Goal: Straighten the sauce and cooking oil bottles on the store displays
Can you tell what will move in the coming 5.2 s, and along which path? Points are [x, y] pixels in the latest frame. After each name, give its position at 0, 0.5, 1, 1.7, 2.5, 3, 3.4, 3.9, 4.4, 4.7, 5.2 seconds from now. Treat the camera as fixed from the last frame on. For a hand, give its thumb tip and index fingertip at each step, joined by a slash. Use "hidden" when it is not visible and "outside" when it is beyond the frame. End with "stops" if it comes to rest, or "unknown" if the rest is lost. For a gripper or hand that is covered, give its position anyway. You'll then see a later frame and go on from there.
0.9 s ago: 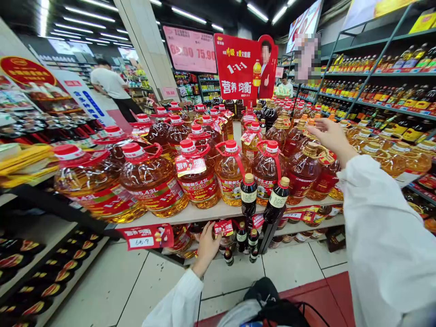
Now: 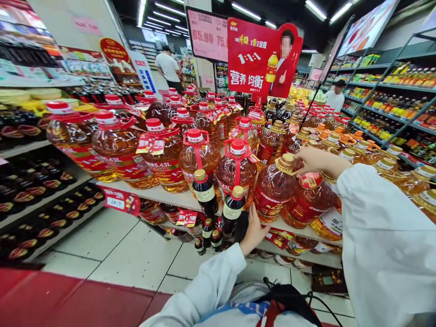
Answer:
dark oil jug with gold cap and red label: [274, 189] [273, 185] [274, 187] [274, 185] [277, 185] [275, 187] [275, 185] [276, 185] [286, 184] stops
left hand: [269, 224]/[255, 202] [269, 218]/[253, 198] [275, 222]/[253, 202] [273, 225]/[254, 207] [278, 215]/[253, 195] [278, 217]/[254, 201] [275, 216]/[253, 195] [274, 215]/[253, 197] [287, 230]/[284, 213] [314, 225]/[297, 201] [315, 219]/[293, 199]
right hand: [296, 177]/[295, 169] [269, 158]/[277, 153] [277, 155]/[285, 157] [276, 157]/[283, 158] [274, 145]/[288, 151] [286, 178]/[279, 159] [278, 171]/[286, 160] [276, 166]/[287, 159] [328, 168]/[322, 164] [329, 178]/[326, 168] [326, 177]/[329, 166]

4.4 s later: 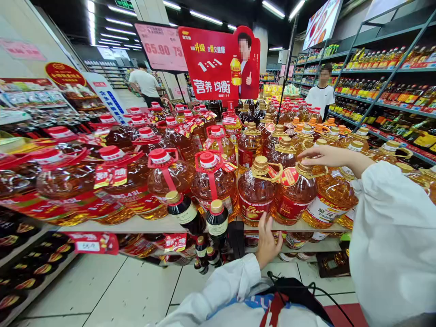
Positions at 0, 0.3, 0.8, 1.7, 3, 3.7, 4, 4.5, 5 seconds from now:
left hand: [277, 231]/[270, 217] [303, 220]/[281, 200] [304, 213]/[278, 199] [316, 172]/[301, 165] [315, 177]/[304, 163] [285, 171]/[271, 167] [286, 169]/[270, 167] [300, 207]/[308, 194] [302, 213]/[312, 199]
right hand: [300, 163]/[297, 159] [304, 173]/[301, 163] [302, 172]/[304, 160] [286, 223]/[301, 212] [299, 224]/[306, 219] [313, 186]/[303, 161] [315, 184]/[300, 162] [350, 210]/[372, 209] [313, 217]/[346, 213]

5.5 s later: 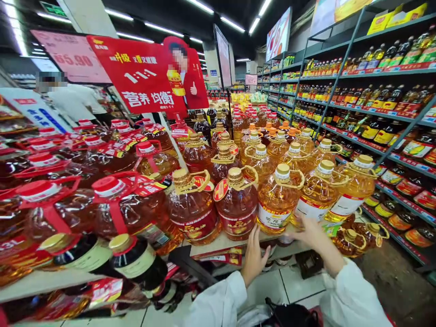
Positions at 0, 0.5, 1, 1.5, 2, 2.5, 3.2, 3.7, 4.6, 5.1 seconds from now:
golden oil jug with white and red label: [352, 189] [352, 189] [352, 189] [352, 189] [352, 189] [352, 189] [358, 185] [369, 179] [361, 180] [353, 183]
left hand: [266, 244]/[260, 227] [286, 227]/[259, 217] [285, 224]/[260, 222] [303, 234]/[295, 222] [320, 216]/[309, 197] [332, 206]/[333, 192] [340, 237]/[353, 223] [365, 210]/[365, 191] [351, 211]/[358, 201] [345, 219]/[348, 207]
right hand: [285, 228]/[292, 208] [267, 171]/[281, 170] [271, 177]/[277, 171] [335, 159]/[334, 158] [335, 179]/[324, 163] [321, 172]/[327, 162] [382, 168]/[374, 165] [385, 166]/[347, 158] [368, 153]/[363, 151] [381, 161]/[359, 159]

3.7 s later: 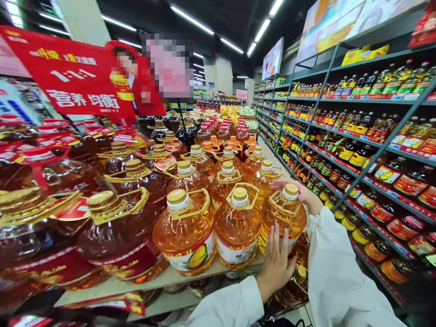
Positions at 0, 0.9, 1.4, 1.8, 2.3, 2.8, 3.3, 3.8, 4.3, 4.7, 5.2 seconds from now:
golden oil jug with white and red label: [283, 218] [285, 215] [283, 216] [284, 218] [284, 214] [286, 217] [283, 215] [273, 218] stops
left hand: [291, 255]/[287, 231] [288, 249]/[285, 240] [285, 257]/[284, 245] [272, 256]/[278, 246] [273, 255]/[269, 239] [278, 257]/[285, 244] [277, 257]/[286, 244] [253, 294]/[259, 286] [197, 299]/[208, 292] [194, 285]/[207, 275] [230, 246]/[236, 227]
right hand: [301, 203]/[275, 186] [297, 182]/[297, 178] [313, 193]/[297, 187] unknown

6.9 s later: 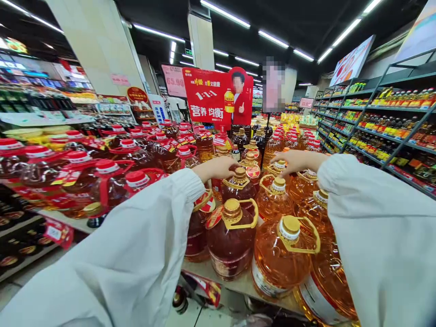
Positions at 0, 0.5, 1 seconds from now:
left hand: [235, 174]/[240, 168] [223, 189]/[227, 179] [250, 188]/[249, 187]

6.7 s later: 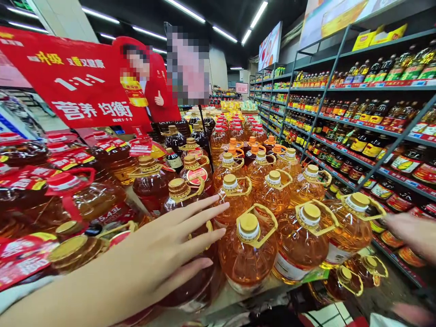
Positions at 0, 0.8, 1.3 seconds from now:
left hand: [206, 252]/[233, 236] [328, 260]/[340, 235] [326, 244]/[333, 225]

